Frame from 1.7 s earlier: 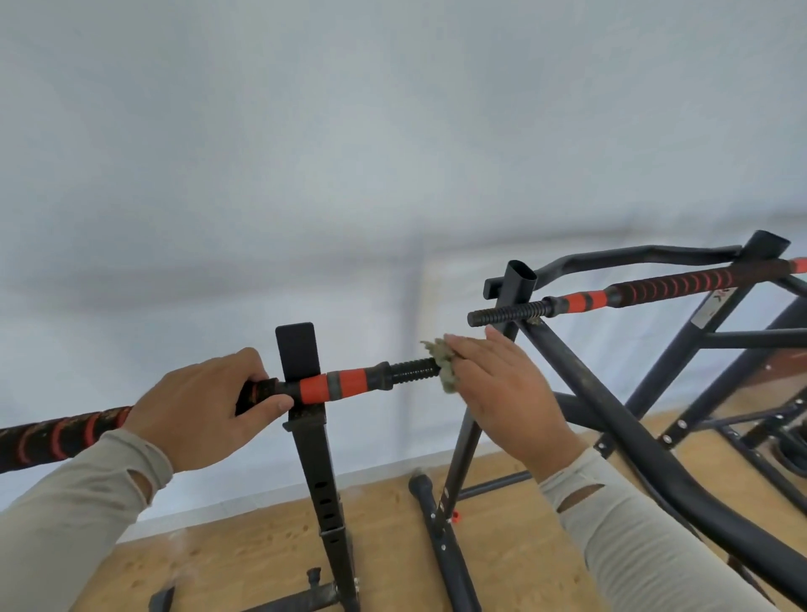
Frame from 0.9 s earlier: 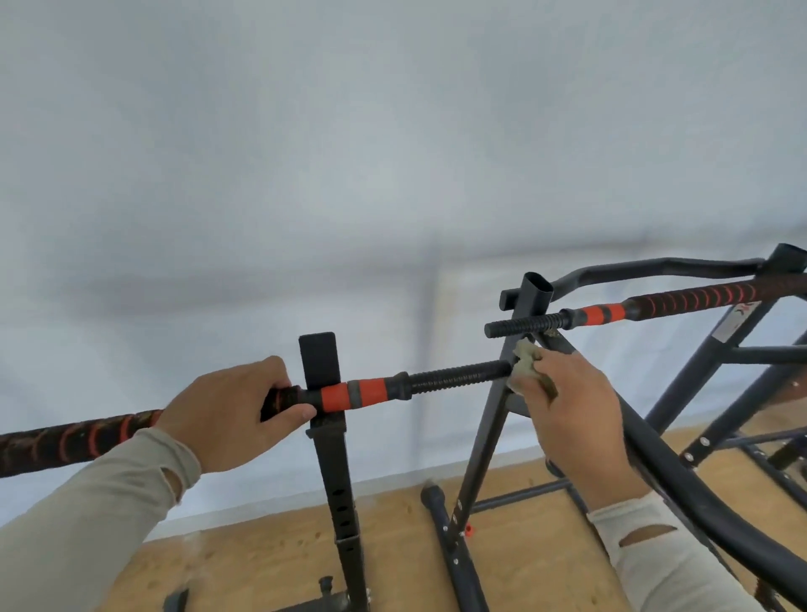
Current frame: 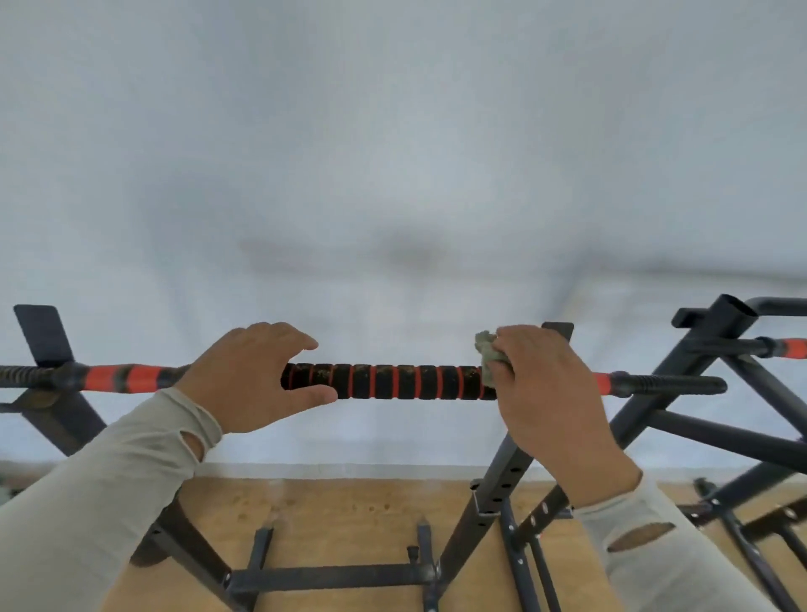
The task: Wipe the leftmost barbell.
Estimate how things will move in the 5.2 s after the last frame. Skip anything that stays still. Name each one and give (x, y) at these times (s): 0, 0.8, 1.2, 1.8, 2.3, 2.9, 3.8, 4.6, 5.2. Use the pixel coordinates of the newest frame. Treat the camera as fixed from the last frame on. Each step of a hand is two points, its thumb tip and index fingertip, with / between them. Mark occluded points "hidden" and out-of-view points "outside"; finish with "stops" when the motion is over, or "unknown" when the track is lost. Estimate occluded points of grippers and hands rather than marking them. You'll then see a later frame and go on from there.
pale green cloth: (489, 356) (359, 370) (467, 359) (540, 336) (511, 360) (521, 362) (464, 359) (338, 361) (410, 359)
left hand: (334, 387)/(316, 348) (323, 386)/(291, 377) (327, 386)/(290, 378) (330, 387)/(299, 374) (345, 384)/(316, 373) (344, 386)/(312, 374) (343, 390)/(312, 377) (339, 395)/(307, 380) (342, 392)/(314, 373)
right hand: (498, 361)/(498, 369) (382, 388)/(364, 368) (475, 377)/(466, 379) (551, 333)/(547, 325) (523, 383)/(516, 373) (535, 387)/(518, 368) (468, 358)/(460, 357) (355, 371)/(346, 377) (406, 366)/(402, 377)

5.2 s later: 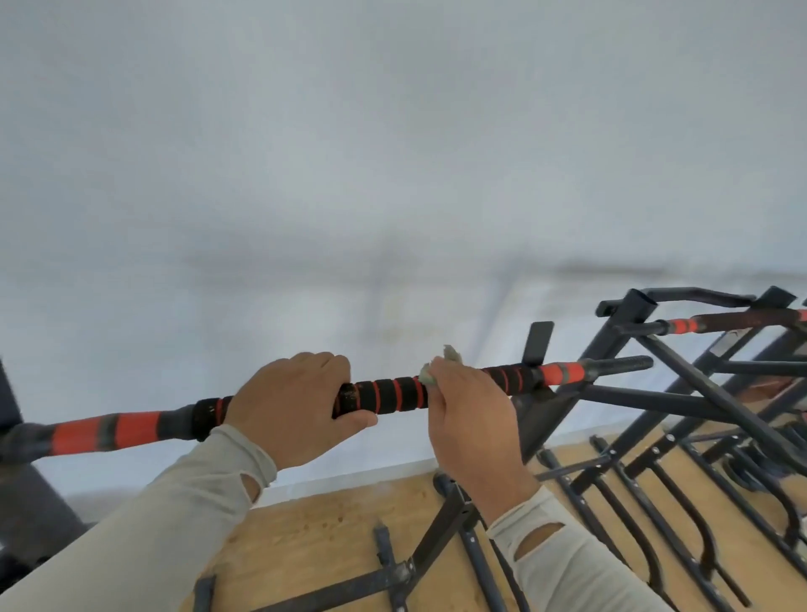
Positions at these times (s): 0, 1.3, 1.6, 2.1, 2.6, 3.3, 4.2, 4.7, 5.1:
pale green cloth: (435, 368) (433, 375) (415, 371) (245, 397) (234, 403) (219, 412) (379, 388) (272, 387) (425, 375)
black and red barbell with foam grip: (397, 395) (374, 396) (385, 398) (387, 398) (386, 399) (385, 406) (384, 405) (388, 403) (381, 404)
left hand: (376, 410)/(337, 394) (205, 438)/(173, 435) (210, 426)/(174, 433) (206, 420)/(169, 429) (197, 419)/(173, 427) (193, 415)/(168, 429) (190, 421)/(167, 432) (197, 425)/(173, 434) (205, 446)/(173, 430)
right hand: (433, 376)/(428, 387) (434, 380)/(429, 381) (418, 367)/(420, 394) (283, 412)/(255, 395) (372, 381)/(387, 402) (243, 423)/(227, 407) (399, 405)/(378, 394) (295, 417)/(279, 407) (439, 389)/(431, 404)

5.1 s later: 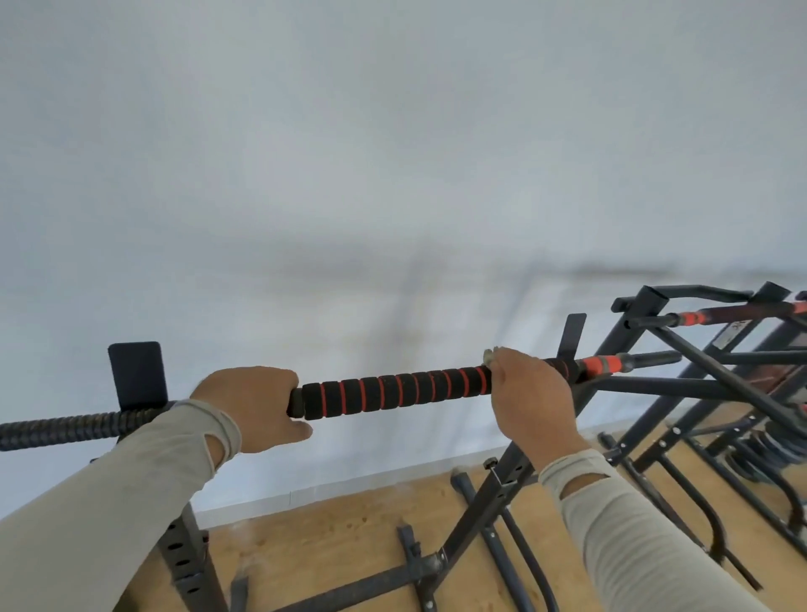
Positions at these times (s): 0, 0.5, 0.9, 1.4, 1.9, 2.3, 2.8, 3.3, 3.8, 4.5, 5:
pale green cloth: (489, 358) (413, 365) (458, 363) (358, 379) (445, 362) (454, 364) (508, 353) (389, 374) (405, 371) (551, 347) (532, 357)
left hand: (309, 422)/(282, 409) (347, 414)/(321, 405) (347, 415)/(319, 405) (349, 412)/(314, 407) (349, 415)/(321, 405) (350, 415)/(320, 405) (399, 403)/(372, 366) (395, 399)/(360, 395) (401, 401)/(358, 395) (401, 403)/(361, 390) (368, 402)/(317, 403)
right hand: (502, 370)/(497, 382) (421, 361)/(417, 388) (480, 373)/(463, 379) (374, 396)/(355, 395) (467, 385)/(456, 391) (472, 377)/(456, 373) (514, 356)/(509, 375) (407, 387)/(390, 387) (426, 392)/(418, 392) (561, 362)/(550, 357) (533, 366)/(527, 371)

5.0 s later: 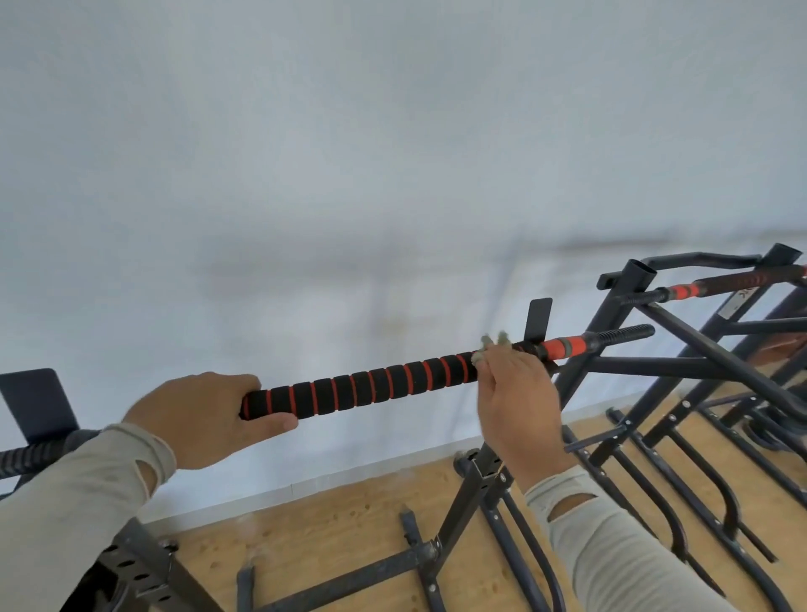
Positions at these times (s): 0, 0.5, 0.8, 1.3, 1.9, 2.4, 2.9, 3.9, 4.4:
pale green cloth: (484, 351) (386, 366) (509, 343) (248, 404) (498, 350) (356, 371) (399, 365) (240, 412) (516, 346)
black and red barbell with foam grip: (397, 381) (388, 389) (390, 388) (400, 393) (388, 395) (391, 391) (386, 394) stops
left hand: (293, 414)/(247, 416) (281, 416)/(237, 415) (265, 416)/(239, 418) (255, 448)/(241, 403) (252, 424)/(250, 421) (253, 442)/(246, 405) (241, 430)/(238, 430) (246, 450)/(237, 404) (239, 445)/(241, 423)
right hand: (485, 361)/(480, 366) (406, 392)/(394, 383) (527, 358)/(519, 359) (262, 424)/(247, 430) (523, 370)/(508, 372) (348, 397)/(332, 413) (418, 385)/(410, 379) (265, 426)/(245, 417) (538, 356)/(527, 360)

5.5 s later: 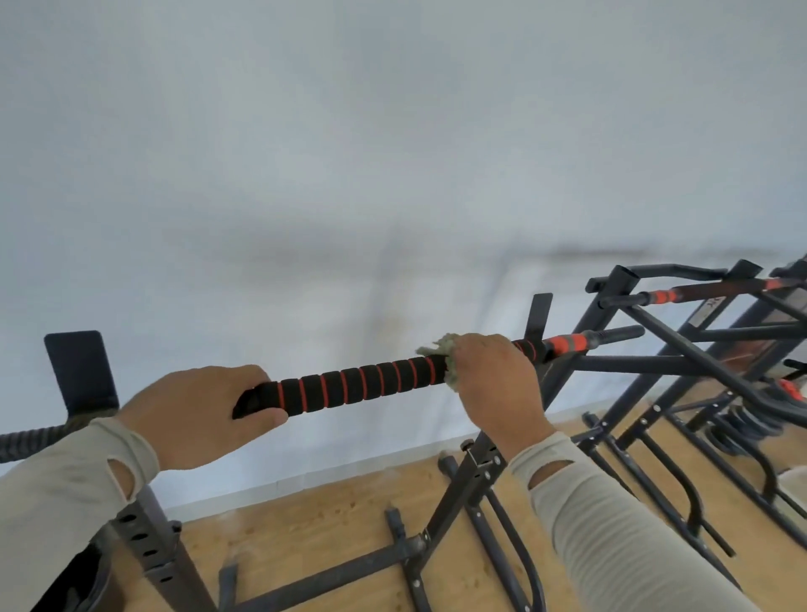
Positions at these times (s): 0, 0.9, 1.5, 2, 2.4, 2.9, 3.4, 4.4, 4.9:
pale green cloth: (444, 353) (247, 379) (514, 339) (366, 352) (322, 359) (536, 341) (277, 382) (481, 340) (276, 381)
left hand: (283, 406)/(261, 404) (257, 402)/(248, 392) (279, 410)/(268, 390) (279, 401)/(273, 374) (281, 402)/(280, 370) (276, 408)/(269, 390) (272, 407)/(270, 388) (285, 421)/(272, 398) (281, 417)/(285, 371)
right hand: (455, 365)/(449, 357) (264, 399)/(245, 398) (541, 352)/(536, 354) (380, 372)/(369, 382) (346, 381)/(328, 373) (552, 340)/(555, 347) (295, 394)/(277, 397) (483, 355)/(476, 360) (299, 396)/(279, 393)

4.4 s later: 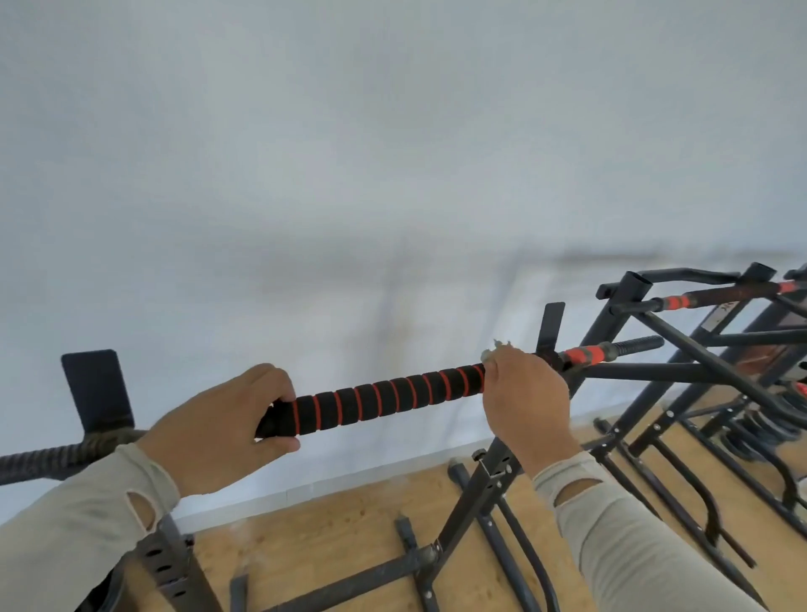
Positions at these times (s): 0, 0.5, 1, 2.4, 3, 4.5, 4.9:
pale green cloth: (494, 352) (289, 397) (539, 359) (545, 354) (308, 383) (283, 393) (401, 382)
left hand: (298, 438)/(285, 415) (294, 434)/(298, 387) (289, 433)/(281, 414) (284, 439)/(287, 410) (289, 422)/(281, 395) (291, 422)/(268, 416) (295, 431)/(275, 408)
right hand: (496, 367)/(490, 373) (312, 413)/(292, 410) (561, 361)/(561, 364) (561, 351)/(570, 358) (327, 405)/(312, 411) (299, 413)/(287, 419) (423, 390)/(422, 388)

